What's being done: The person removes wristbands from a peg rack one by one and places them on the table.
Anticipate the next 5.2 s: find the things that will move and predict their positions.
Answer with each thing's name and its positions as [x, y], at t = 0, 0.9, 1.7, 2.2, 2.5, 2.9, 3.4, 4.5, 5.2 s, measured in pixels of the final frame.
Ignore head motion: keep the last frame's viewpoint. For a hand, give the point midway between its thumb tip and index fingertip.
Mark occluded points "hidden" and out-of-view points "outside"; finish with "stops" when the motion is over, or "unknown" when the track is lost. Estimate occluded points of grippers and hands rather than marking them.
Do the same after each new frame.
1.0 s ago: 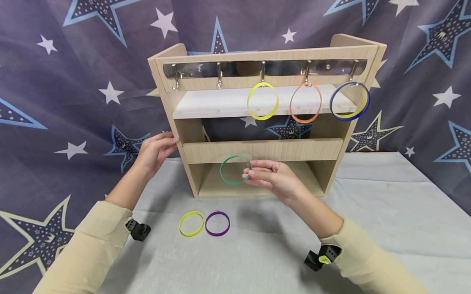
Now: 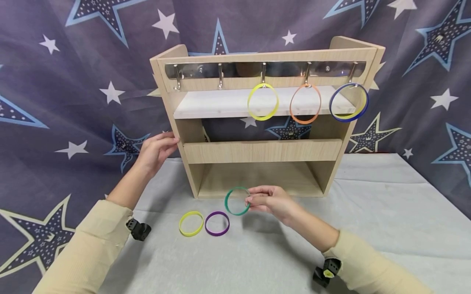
green wristband: [238, 202] [241, 218] [243, 221] stops
right hand: [244, 197] [246, 212] [247, 213] [250, 212] [253, 205] [257, 178] [268, 138] [270, 119] [266, 121]

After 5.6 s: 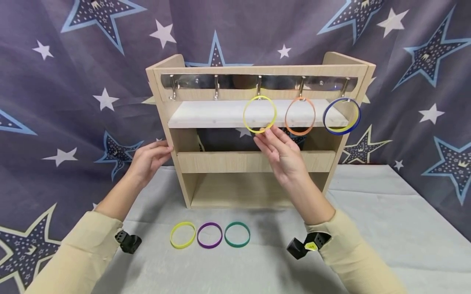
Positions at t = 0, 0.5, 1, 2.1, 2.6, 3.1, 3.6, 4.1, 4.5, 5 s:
yellow wristband: [260, 114] [261, 114] [258, 113] [262, 134] [267, 151] [271, 163] [273, 173] [273, 184] [269, 198] [269, 211]
right hand: [263, 130] [263, 127] [262, 123] [266, 138] [270, 154] [275, 166] [277, 176] [276, 186] [272, 199] [271, 211]

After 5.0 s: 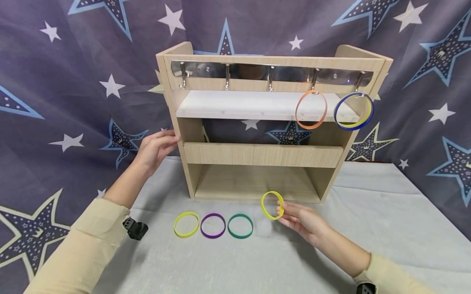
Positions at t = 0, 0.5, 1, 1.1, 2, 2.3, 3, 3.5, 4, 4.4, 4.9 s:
yellow wristband: [272, 205] [271, 215] [273, 220] [272, 221] [268, 224] stops
right hand: [275, 205] [275, 210] [275, 214] [274, 214] [273, 217] [272, 217] [270, 218] [269, 219] [273, 214] [279, 204] [287, 188]

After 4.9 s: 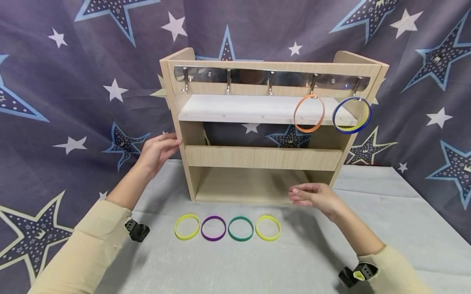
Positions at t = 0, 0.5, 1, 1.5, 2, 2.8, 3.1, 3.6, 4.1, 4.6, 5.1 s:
orange wristband: [309, 114] [309, 114] [309, 114] [309, 114] [309, 114] [309, 113] [309, 114] [315, 109] [308, 111] [289, 136] [276, 160]
right hand: [287, 191] [292, 177] [296, 163] [298, 146] [305, 133] [302, 128] [303, 127] [310, 122] [309, 122] [295, 138] [280, 157]

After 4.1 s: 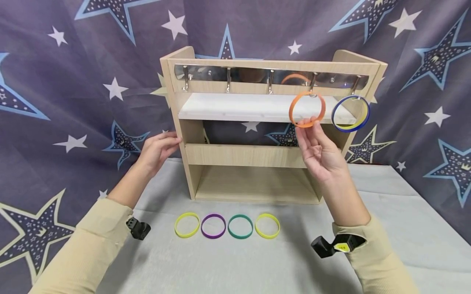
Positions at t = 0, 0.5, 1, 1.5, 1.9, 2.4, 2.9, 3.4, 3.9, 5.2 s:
orange wristband: [307, 109] [288, 135] [275, 158] [265, 181] [266, 190] [273, 195] [289, 202] [297, 210] [295, 224] [294, 226]
right hand: [309, 120] [294, 137] [280, 155] [269, 175] [267, 182] [274, 187] [289, 193] [298, 201] [296, 214] [300, 208]

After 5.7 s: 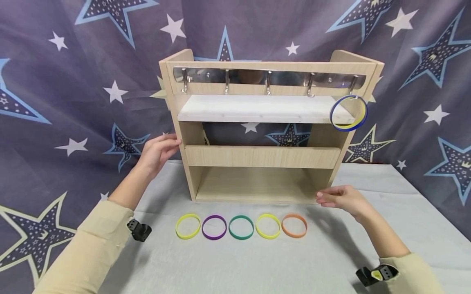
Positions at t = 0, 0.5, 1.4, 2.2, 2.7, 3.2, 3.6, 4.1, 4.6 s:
right hand: [311, 194] [321, 184] [326, 163] [343, 137] [350, 128] [349, 124] [342, 124] [350, 117] [349, 119]

